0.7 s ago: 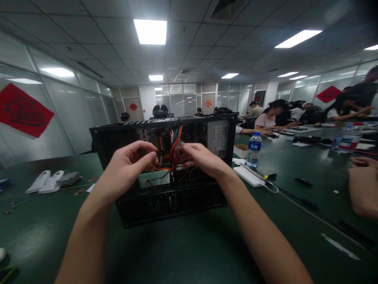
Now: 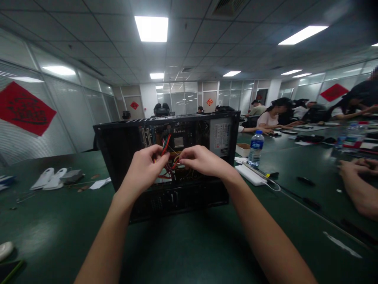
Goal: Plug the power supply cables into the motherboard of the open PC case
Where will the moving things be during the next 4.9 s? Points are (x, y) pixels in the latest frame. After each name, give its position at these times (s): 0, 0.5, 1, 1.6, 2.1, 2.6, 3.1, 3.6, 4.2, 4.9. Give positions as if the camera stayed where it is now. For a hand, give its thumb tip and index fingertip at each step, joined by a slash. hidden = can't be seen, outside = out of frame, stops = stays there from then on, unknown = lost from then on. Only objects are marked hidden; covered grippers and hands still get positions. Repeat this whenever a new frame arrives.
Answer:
multicolored power cable bundle with black connector: (167, 155) (168, 155) (173, 149) (198, 144) (193, 143) (181, 145) (183, 150) (189, 159) (189, 164) (192, 170)
left hand: (172, 155)/(169, 159) (174, 151)/(171, 157) (181, 158)/(175, 159) (160, 144)/(158, 147) (191, 170)/(189, 145) (182, 158)/(185, 153) (186, 166)/(190, 164) (187, 174)/(189, 176) (183, 165)/(184, 172) (187, 168)/(186, 177)
right hand: (180, 163)/(178, 166) (178, 167)/(177, 170) (173, 175)/(169, 173) (201, 122)/(197, 136) (195, 125)/(191, 135) (181, 153)/(180, 147) (183, 147)/(177, 142) (180, 148)/(187, 164) (186, 140)/(192, 160) (177, 148)/(184, 158)

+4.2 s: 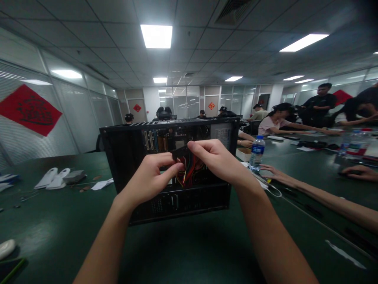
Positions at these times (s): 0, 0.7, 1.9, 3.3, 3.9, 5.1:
multicolored power cable bundle with black connector: (189, 167) (192, 173) (179, 167) (181, 178) (181, 178) (179, 174)
left hand: (184, 167)/(184, 174) (188, 171)/(187, 179) (173, 158)/(174, 169) (176, 171)/(176, 178) (177, 170)/(175, 175) (178, 170)/(175, 172)
right hand: (187, 144)/(193, 163) (178, 152)/(185, 161) (184, 155)/(173, 148) (192, 175)/(187, 174) (187, 173)/(185, 172) (185, 171)/(182, 168)

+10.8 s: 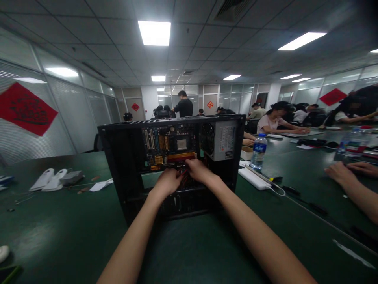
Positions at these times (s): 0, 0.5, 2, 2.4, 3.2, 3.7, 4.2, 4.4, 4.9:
left hand: (182, 176)/(180, 183) (182, 177)/(181, 182) (183, 177)/(181, 183) (183, 176)/(181, 182) (182, 175)/(180, 181) (182, 173)/(178, 175) (179, 175)/(180, 171) stops
right hand: (190, 169)/(186, 168) (190, 169)/(186, 168) (191, 168)/(188, 167) (191, 168)/(188, 167) (190, 167)/(188, 167) (191, 168)/(188, 169) (178, 169)/(173, 161) (179, 171)/(172, 164) (179, 172)/(173, 164)

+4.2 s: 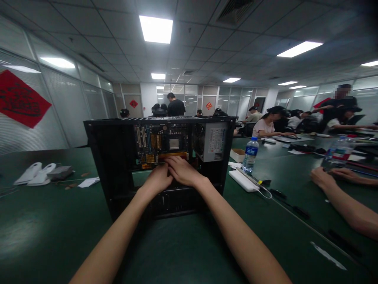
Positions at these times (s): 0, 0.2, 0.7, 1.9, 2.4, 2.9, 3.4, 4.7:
multicolored power cable bundle with black connector: (174, 181) (174, 182) (174, 182) (175, 184) (175, 181) (174, 175) (171, 178) (185, 162)
left hand: (169, 174)/(171, 170) (167, 176)/(171, 172) (167, 176)/(172, 173) (170, 177)/(176, 176) (169, 175)/(174, 174) (163, 178)/(171, 174) (165, 170)/(171, 171) (164, 162)/(167, 162)
right hand: (169, 168)/(164, 161) (169, 171)/(163, 164) (169, 172)/(164, 163) (170, 173)/(166, 165) (169, 172)/(170, 169) unknown

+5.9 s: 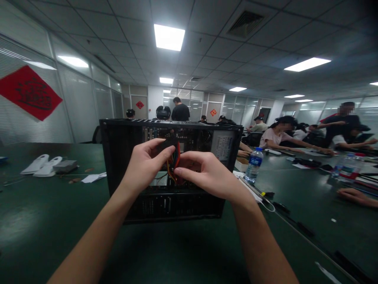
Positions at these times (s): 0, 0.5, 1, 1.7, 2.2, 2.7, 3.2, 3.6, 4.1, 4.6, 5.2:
multicolored power cable bundle with black connector: (175, 163) (183, 167) (187, 170) (189, 173) (184, 176) (186, 177) (182, 175) (180, 174) (177, 175) (176, 177) (175, 179)
left hand: (179, 150)/(176, 148) (180, 160)/(183, 149) (181, 166)/(184, 146) (181, 169)/(181, 141) (178, 175)/(179, 145) (179, 177)/(180, 150) (174, 171)/(173, 150) (172, 163)/(173, 161) (168, 167)/(173, 165) (172, 169)/(174, 168) (174, 173)/(175, 171)
right hand: (174, 172)/(171, 170) (181, 156)/(185, 166) (181, 160)/(184, 168) (180, 157)/(181, 169) (176, 162)/(176, 171) (177, 162)/(177, 173) (178, 163)/(168, 157) (178, 160)/(175, 157) (184, 168)/(183, 167) (185, 172)/(182, 169) (183, 174)/(180, 171)

